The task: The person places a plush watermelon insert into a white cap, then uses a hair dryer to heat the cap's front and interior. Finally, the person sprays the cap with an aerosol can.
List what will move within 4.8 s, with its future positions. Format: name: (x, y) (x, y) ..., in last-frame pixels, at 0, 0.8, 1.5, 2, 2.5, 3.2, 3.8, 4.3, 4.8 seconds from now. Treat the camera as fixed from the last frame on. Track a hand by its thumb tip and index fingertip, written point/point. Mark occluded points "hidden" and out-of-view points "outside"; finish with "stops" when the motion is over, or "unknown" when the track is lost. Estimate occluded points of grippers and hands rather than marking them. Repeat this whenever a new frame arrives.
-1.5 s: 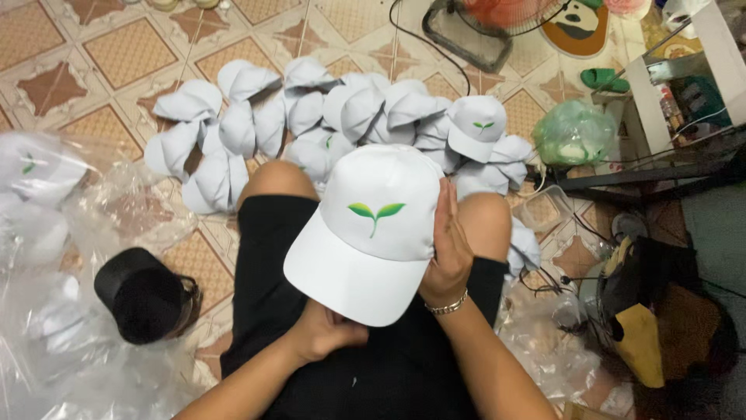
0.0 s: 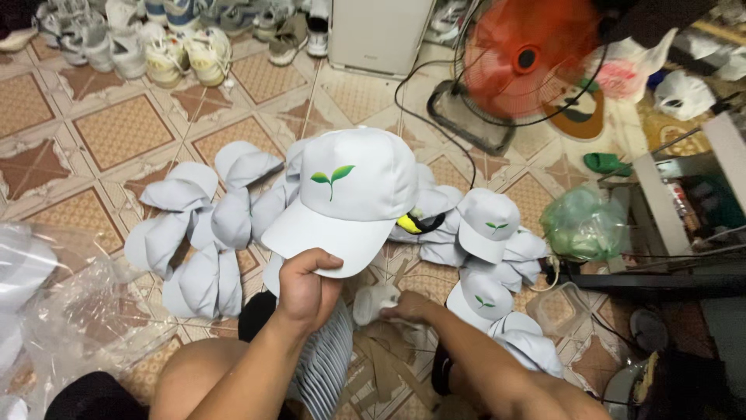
white cap with green sprout logo: (344, 198) (372, 179) (377, 195) (366, 188) (358, 196) (359, 205) (345, 201) (364, 214) (345, 200)
plush watermelon insert: (413, 222) (435, 216) (429, 238) (425, 231) (415, 234) (411, 243) (401, 244) (413, 256) (396, 236)
white hair dryer: (375, 303) (513, 221) (477, 231) (486, 217) (469, 218) (469, 222) (461, 213) (472, 223) (453, 216)
left hand: (331, 261)/(339, 219) (339, 243)/(360, 200) (345, 256)/(364, 213) (338, 253)/(354, 237) (357, 258)/(362, 264) (357, 269)/(359, 275) (343, 269)/(346, 276) (366, 280)/(368, 290) (342, 253)/(355, 254)
right hand: (381, 316)/(401, 312) (496, 266)/(500, 256) (470, 272)/(475, 260) (469, 266)/(475, 255) (447, 266)/(457, 266) (456, 264)/(462, 258) (451, 256)/(456, 247) (461, 262)/(463, 257) (446, 256)/(452, 245)

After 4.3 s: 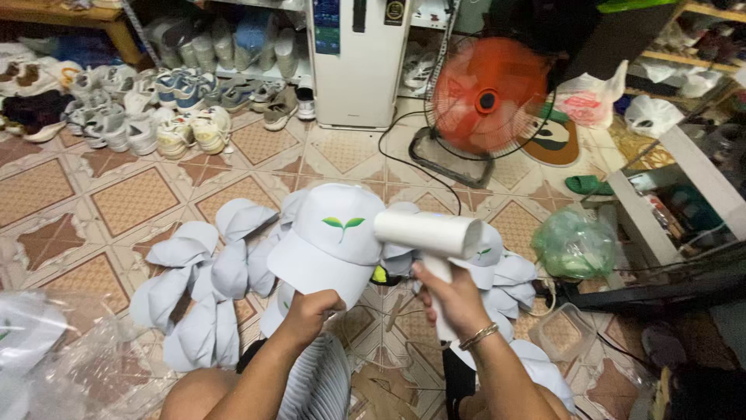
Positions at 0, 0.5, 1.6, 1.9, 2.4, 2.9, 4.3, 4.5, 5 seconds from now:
white cap with green sprout logo: (331, 240) (316, 231) (319, 234) (321, 236) (327, 243) (322, 237) stops
plush watermelon insert: (380, 274) (367, 259) (370, 262) (371, 267) (374, 276) (373, 267) (375, 279) stops
white hair dryer: (428, 237) (410, 232) (409, 243) (415, 237) (427, 235) (423, 233) (425, 241) (423, 241) (428, 236)
left hand: (338, 301)/(342, 311) (317, 280)/(330, 280) (320, 292)/(326, 297) (323, 299)/(325, 304) (322, 303)/(329, 304) (325, 303)/(324, 308) (319, 304)/(313, 313) (313, 305)/(314, 313) (308, 305)/(317, 307)
right hand: (415, 269)/(420, 267) (400, 265)/(408, 257) (394, 278)/(405, 281) (401, 269)/(409, 265) (410, 272)/(418, 269) (406, 270)/(412, 272) (416, 274)/(424, 265) (413, 281)/(422, 269) (413, 277)/(422, 274)

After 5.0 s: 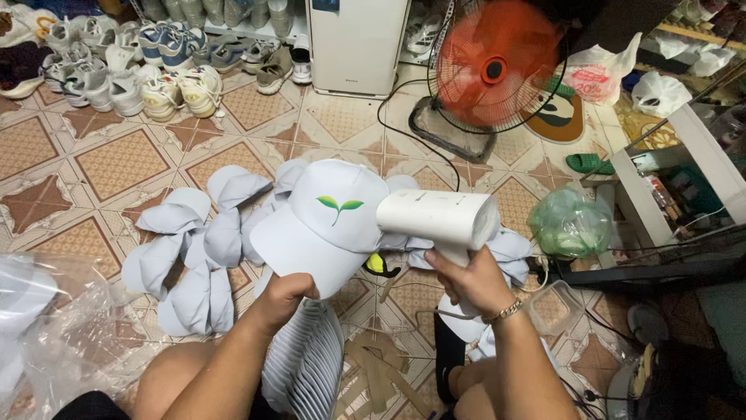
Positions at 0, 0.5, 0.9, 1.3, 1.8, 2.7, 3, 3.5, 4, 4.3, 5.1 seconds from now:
white cap with green sprout logo: (323, 224) (324, 228) (319, 221) (318, 219) (320, 222) (346, 224) (383, 238) (377, 239) (353, 206) (348, 214) (346, 223)
plush watermelon insert: (375, 264) (375, 268) (373, 255) (373, 251) (375, 258) (395, 269) (377, 247) (348, 212) (319, 177) (311, 192) (308, 208)
white hair dryer: (438, 222) (427, 236) (419, 234) (423, 230) (435, 218) (499, 200) (494, 206) (483, 210) (453, 220) (445, 222) (442, 227)
left hand: (310, 289)/(319, 290) (309, 290)/(317, 293) (319, 294)/(321, 301) (320, 295)/(313, 302) (317, 297)/(310, 305) (325, 304)/(326, 310) (353, 321)/(359, 294) (323, 287)/(342, 265) (321, 273)/(327, 257) (323, 278)/(330, 249) (332, 288)/(333, 247)
right hand: (421, 264)/(430, 261) (421, 271)/(428, 265) (416, 265)/(421, 253) (418, 260)/(422, 246) (423, 262)/(432, 255) (476, 216)/(468, 230) (479, 218)/(458, 230) (465, 228)/(452, 235) (441, 262)/(446, 254) (430, 266)/(440, 262) (422, 270)/(430, 264)

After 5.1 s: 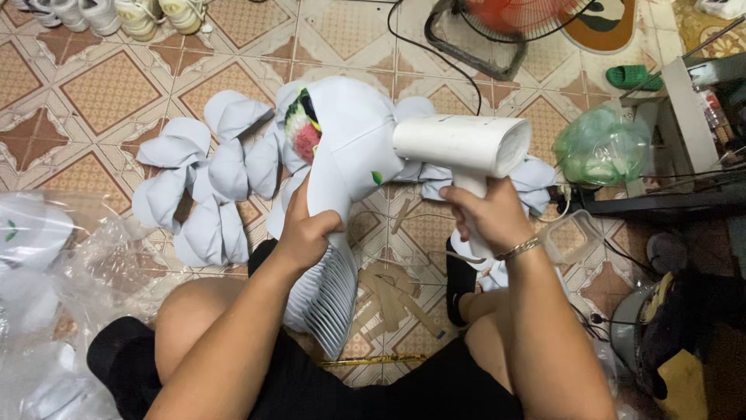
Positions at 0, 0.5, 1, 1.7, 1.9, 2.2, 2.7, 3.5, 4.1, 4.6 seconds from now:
plush watermelon insert: (303, 128) (306, 138) (304, 130) (306, 137) (309, 145) (319, 147) (320, 145) (295, 133) (306, 127) (303, 129)
white hair dryer: (463, 148) (444, 165) (446, 160) (425, 176) (435, 167) (422, 187) (423, 177) (429, 158) (455, 148) (457, 145)
left hand: (336, 220)/(336, 174) (339, 228)/(340, 175) (334, 229)/(341, 183) (342, 222)/(338, 166) (339, 226)/(344, 168) (342, 229)/(352, 171) (342, 224)/(346, 172) (342, 214)/(336, 154) (341, 228)/(345, 163) (338, 228)/(341, 170)
right hand: (437, 199)/(446, 192) (433, 204)/(439, 200) (440, 202)/(448, 195) (424, 214)/(431, 197) (428, 216)/(429, 189) (429, 222)/(430, 198) (428, 215)/(429, 181) (419, 204)/(430, 196) (438, 201)/(446, 199) (442, 200)/(449, 199)

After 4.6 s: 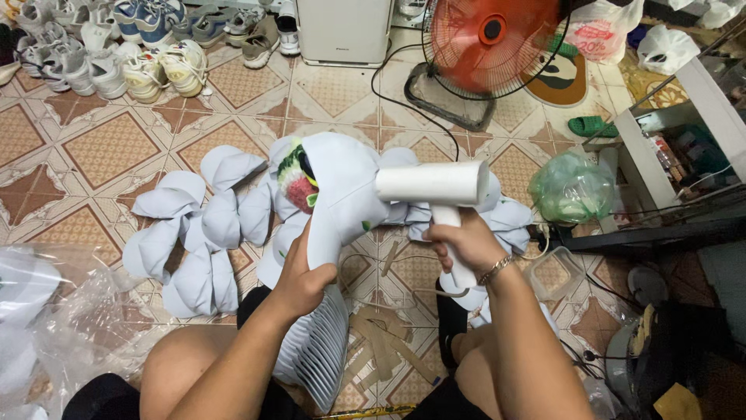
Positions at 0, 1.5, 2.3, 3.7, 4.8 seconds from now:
white cap with green sprout logo: (340, 190) (341, 194) (330, 197) (332, 193) (321, 184)
white hair dryer: (434, 189) (434, 193) (397, 216) (433, 195) (426, 191)
left hand: (329, 267)/(331, 214) (320, 270)/(329, 222) (324, 261)/(328, 218) (297, 242)/(319, 199) (287, 242)/(310, 201)
right hand: (424, 238)/(430, 237) (430, 240)/(436, 235) (405, 246)/(407, 215) (416, 239)/(423, 236) (404, 241)/(411, 240)

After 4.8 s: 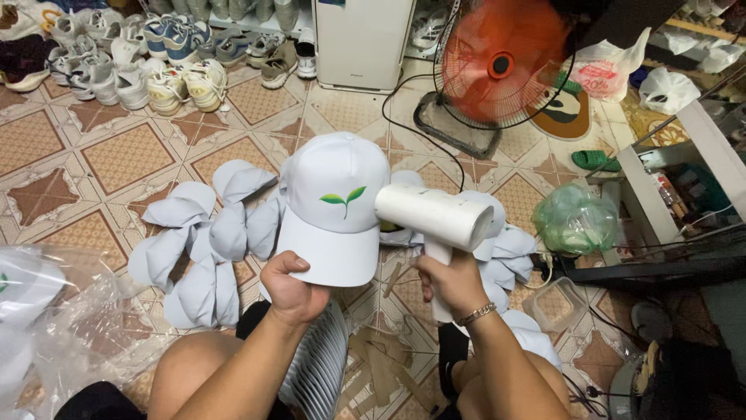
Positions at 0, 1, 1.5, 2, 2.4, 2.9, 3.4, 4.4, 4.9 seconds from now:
white cap with green sprout logo: (335, 208) (382, 211) (393, 234) (381, 251) (359, 232) (346, 228) (343, 231) (326, 224) (330, 211)
plush watermelon insert: hidden (340, 166) (381, 175) (363, 206) (334, 200) (322, 200) (323, 203) (289, 217) (289, 206)
white hair dryer: (434, 219) (529, 208) (501, 222) (470, 225) (470, 214) (425, 222) (409, 243) (394, 245) (404, 242)
left hand: (300, 262)/(322, 223) (334, 297)/(359, 254) (338, 243)/(357, 233) (344, 244)/(339, 255) (328, 233)/(326, 252) (326, 229)/(317, 251) (324, 231)/(325, 249) (306, 235)/(311, 255) (311, 231)/(316, 254)
right hand: (411, 267)/(417, 266) (487, 222)/(483, 227) (452, 248)/(462, 248) (428, 260)/(442, 253) (438, 246)/(444, 245) (413, 270)/(421, 256) (412, 280)/(413, 252) (396, 274)/(398, 258) (402, 274)/(406, 247)

